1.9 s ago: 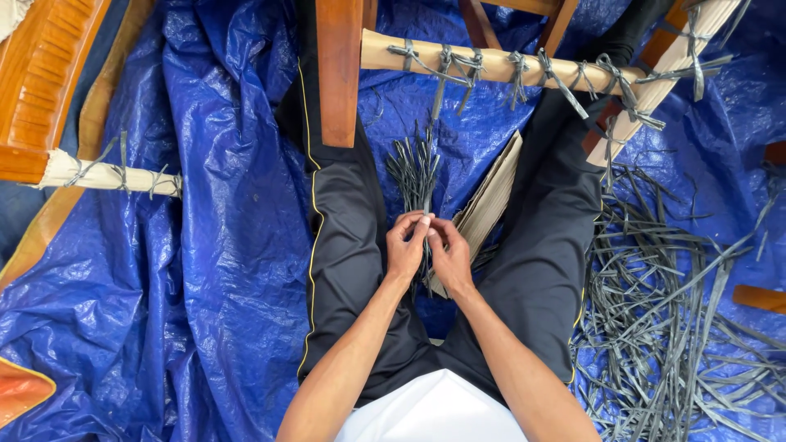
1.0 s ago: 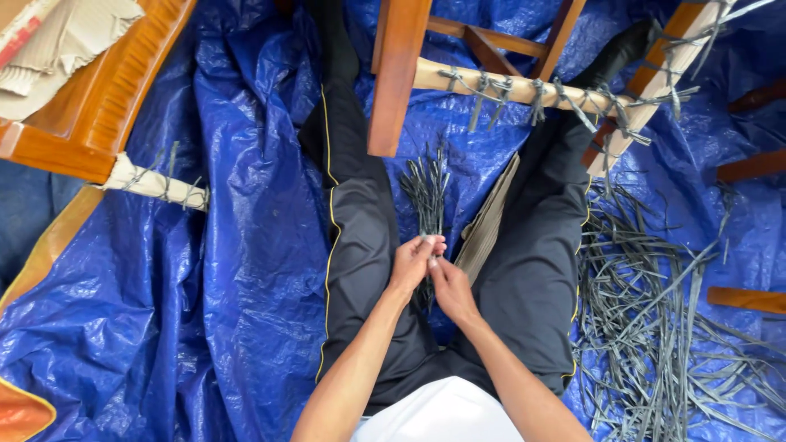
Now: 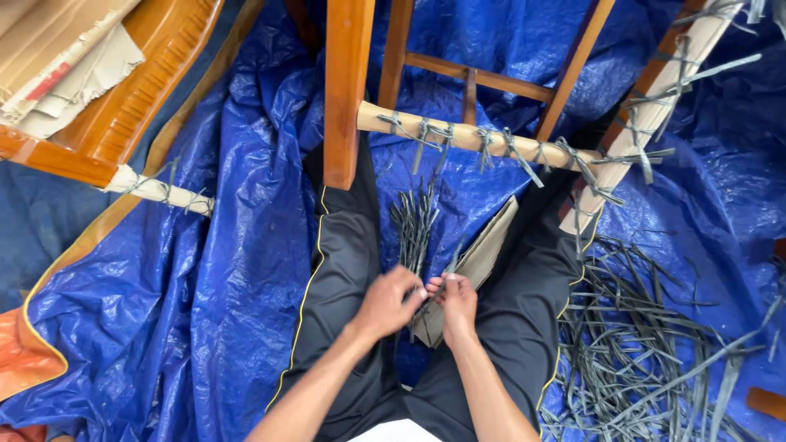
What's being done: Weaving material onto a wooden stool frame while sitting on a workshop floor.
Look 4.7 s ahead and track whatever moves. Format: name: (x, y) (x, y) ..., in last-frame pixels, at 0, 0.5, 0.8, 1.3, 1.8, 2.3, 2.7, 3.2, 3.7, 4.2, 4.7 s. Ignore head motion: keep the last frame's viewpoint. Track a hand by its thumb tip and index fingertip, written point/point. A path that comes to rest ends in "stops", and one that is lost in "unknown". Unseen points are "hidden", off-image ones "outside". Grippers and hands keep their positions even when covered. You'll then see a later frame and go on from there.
grey plastic tie: (450, 268) (384, 164) (364, 78) (365, 69) (354, 97) (343, 107) (359, 94) (354, 116) (368, 124) (351, 127) (349, 125)
left hand: (417, 284)/(415, 283) (368, 123)/(366, 99) (352, 111)/(354, 78) (365, 98)/(360, 62) (348, 95)/(337, 68) (337, 126)/(339, 114) (344, 132)/(342, 130) (350, 131)/(347, 115) (352, 129)/(350, 112) (347, 149)/(343, 142) (349, 147)/(344, 149)
right hand: (449, 276)/(443, 276) (388, 157)/(384, 153) (371, 138)/(375, 132) (372, 133)/(370, 125) (360, 146)/(351, 153) (357, 97)/(357, 111) (369, 66)/(371, 87) (383, 111)/(382, 109) (356, 132)/(364, 126) (348, 157)/(345, 151) (349, 163)/(345, 158)

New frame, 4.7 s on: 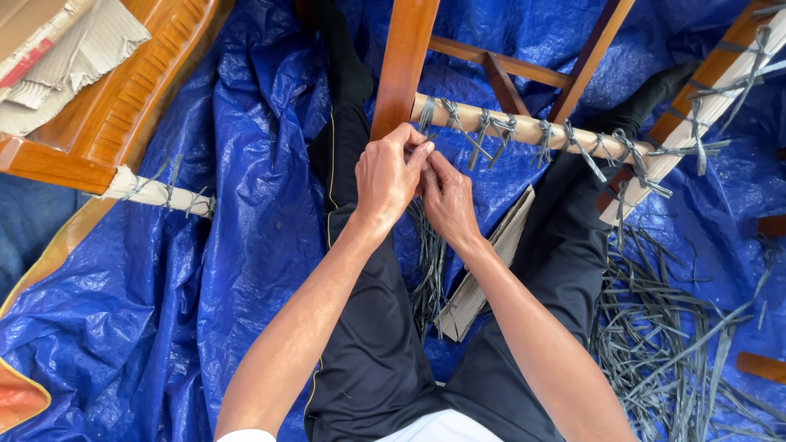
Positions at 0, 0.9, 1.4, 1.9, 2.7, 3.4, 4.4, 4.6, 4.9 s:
grey plastic tie: (426, 115) (429, 125) (441, 126) (441, 121) (428, 100) (427, 114) (425, 119) stops
left hand: (430, 142)/(420, 144) (441, 135)/(430, 134) (448, 165)/(444, 155) (429, 168)/(427, 172) (416, 131)/(415, 129) (428, 92)/(423, 83) (416, 118)/(414, 100) (424, 126)/(417, 110) (418, 113)/(414, 105)
right hand: (422, 159)/(414, 153) (440, 123)/(439, 109) (439, 73)/(449, 71) (439, 69)/(439, 73) (430, 82)/(431, 87) (425, 105)/(430, 115) (427, 87)/(426, 108) (427, 91)/(424, 108) (428, 102)/(427, 107)

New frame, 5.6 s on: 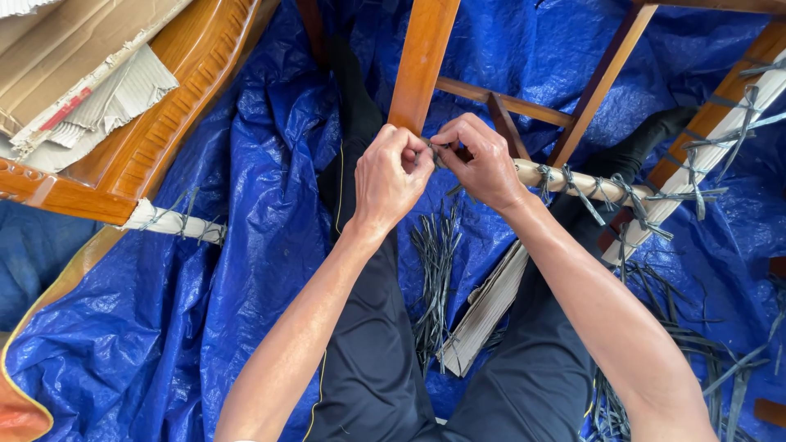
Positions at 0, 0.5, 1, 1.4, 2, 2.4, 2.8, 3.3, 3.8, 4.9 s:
bundle of grey plastic ties: (435, 282) (435, 282) (435, 282) (435, 282) (435, 282) (435, 282) (435, 282) (448, 288) (453, 290) (470, 299)
wooden stool frame: (528, 173) (528, 173) (528, 173) (528, 173) (537, 168) (536, 178) (542, 181) stops
left hand: (431, 151)/(421, 150) (431, 152)/(429, 140) (428, 152)/(419, 150) (429, 164)/(424, 164) (431, 172)/(425, 175) (427, 187)/(422, 191) (423, 281)/(413, 286) (446, 334)/(444, 333) (449, 338)/(446, 335) (450, 330)/(447, 319)
right hand: (436, 149)/(441, 140) (436, 148)/(443, 141) (438, 134)/(446, 131) (444, 123)/(452, 122) (449, 117)/(457, 116) (448, 121)/(457, 119) (500, 118)/(499, 120) (440, 352)/(439, 346) (453, 326)/(449, 322) (466, 317)/(465, 312)

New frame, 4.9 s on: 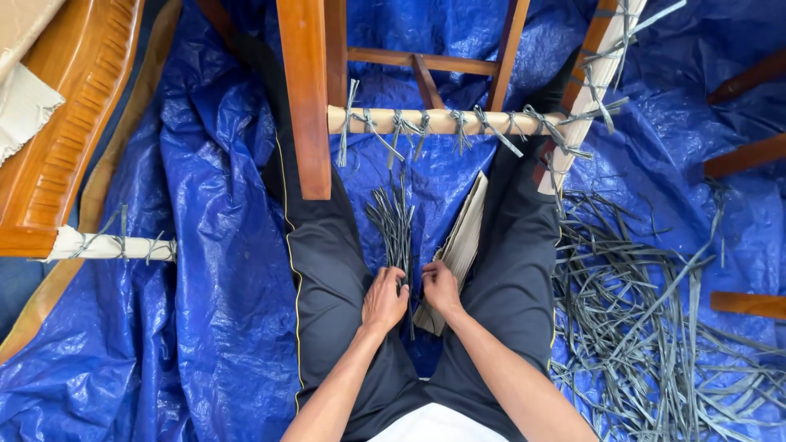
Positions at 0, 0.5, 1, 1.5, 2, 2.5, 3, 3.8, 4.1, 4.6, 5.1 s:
stack of cardboard strips: (457, 249) (454, 243) (453, 239) (456, 240) (450, 237) (431, 227) (423, 230) (437, 222) (442, 227) (463, 227) (453, 229)
folded cardboard strip: hidden hidden hidden hidden hidden hidden hidden hidden hidden (457, 216) (430, 231)
left hand: (406, 283)/(401, 273) (410, 269)/(367, 254) (422, 274)/(388, 255) (414, 260)/(395, 240) (419, 261)/(417, 252) (416, 254)/(406, 246) (417, 256)/(410, 245) (422, 266)/(417, 254) (417, 264)/(413, 258) (429, 284)/(427, 264) (411, 297)/(392, 259)
right hand: (425, 270)/(423, 266) (449, 258)/(473, 258) (444, 257)/(461, 250) (454, 253)/(465, 244) (446, 253)/(450, 243) (435, 253)/(437, 243) (432, 252)/(436, 239) (437, 248)/(443, 239) (440, 248)/(460, 235) (435, 254)/(448, 242) (415, 274)/(415, 263)

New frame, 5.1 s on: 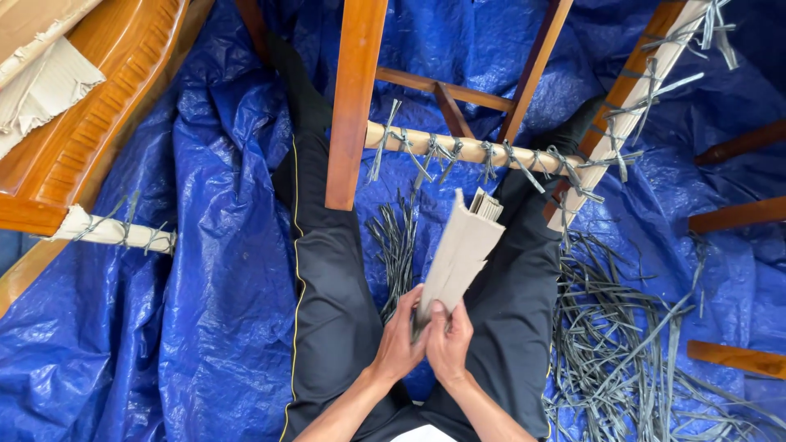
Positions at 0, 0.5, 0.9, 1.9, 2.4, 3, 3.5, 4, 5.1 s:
folded cardboard strip: (456, 260) (318, 90) (343, 61) (343, 66) (342, 91) (345, 102) (344, 102) (344, 100) (348, 81)
left hand: (431, 325)/(416, 284) (322, 208)/(299, 178) (323, 166)/(300, 132) (336, 135)/(310, 88) (345, 142)/(312, 87) (354, 137)/(321, 87) (357, 136)/(324, 87) (356, 137)/(323, 87) (354, 134)/(324, 75)
right hand: (438, 302)/(437, 291) (339, 221)/(348, 186) (337, 220)/(335, 212) (335, 199)/(342, 206) (337, 201)/(344, 209) (407, 261)/(407, 257) (396, 254)/(403, 262) (405, 259)/(409, 260) (402, 275)/(403, 281)

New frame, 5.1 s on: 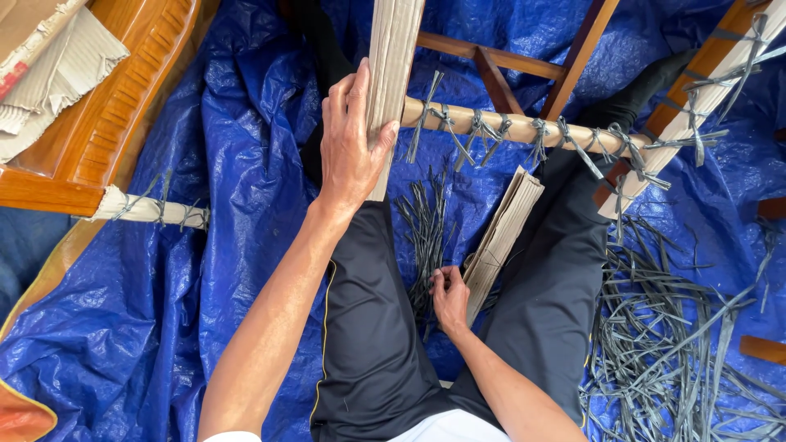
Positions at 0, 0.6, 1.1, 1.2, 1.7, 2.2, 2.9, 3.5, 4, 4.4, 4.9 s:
folded cardboard strip: (391, 68) (390, 71) (391, 74) (392, 73) (392, 68) (396, 60) (399, 61) (402, 59) (397, 57) (394, 54) (389, 51)
grey plastic tie: hidden (437, 266) (447, 223) (462, 185) (433, 74) (333, 75) (351, 73) (341, 83) (333, 68) (332, 72) (391, 146)
left hand: (395, 128)/(363, 63) (400, 136)/(363, 64) (402, 134)/(362, 62) (403, 134)/(364, 61) (403, 133)/(361, 59) (408, 134)/(367, 57) (361, 87)/(372, 87) (369, 81)/(391, 97) (359, 71)/(359, 78) (355, 68)/(358, 79) (349, 70)/(347, 80)
right hand: (437, 270)/(438, 275) (435, 271)/(435, 275) (451, 233)/(447, 238) (472, 205)/(469, 210) (452, 83)/(448, 77) (410, 87)/(429, 99) (384, 105)/(402, 93) (387, 110)/(403, 92) (389, 111)/(444, 39) (392, 118)/(412, 110) (400, 128)/(392, 116)

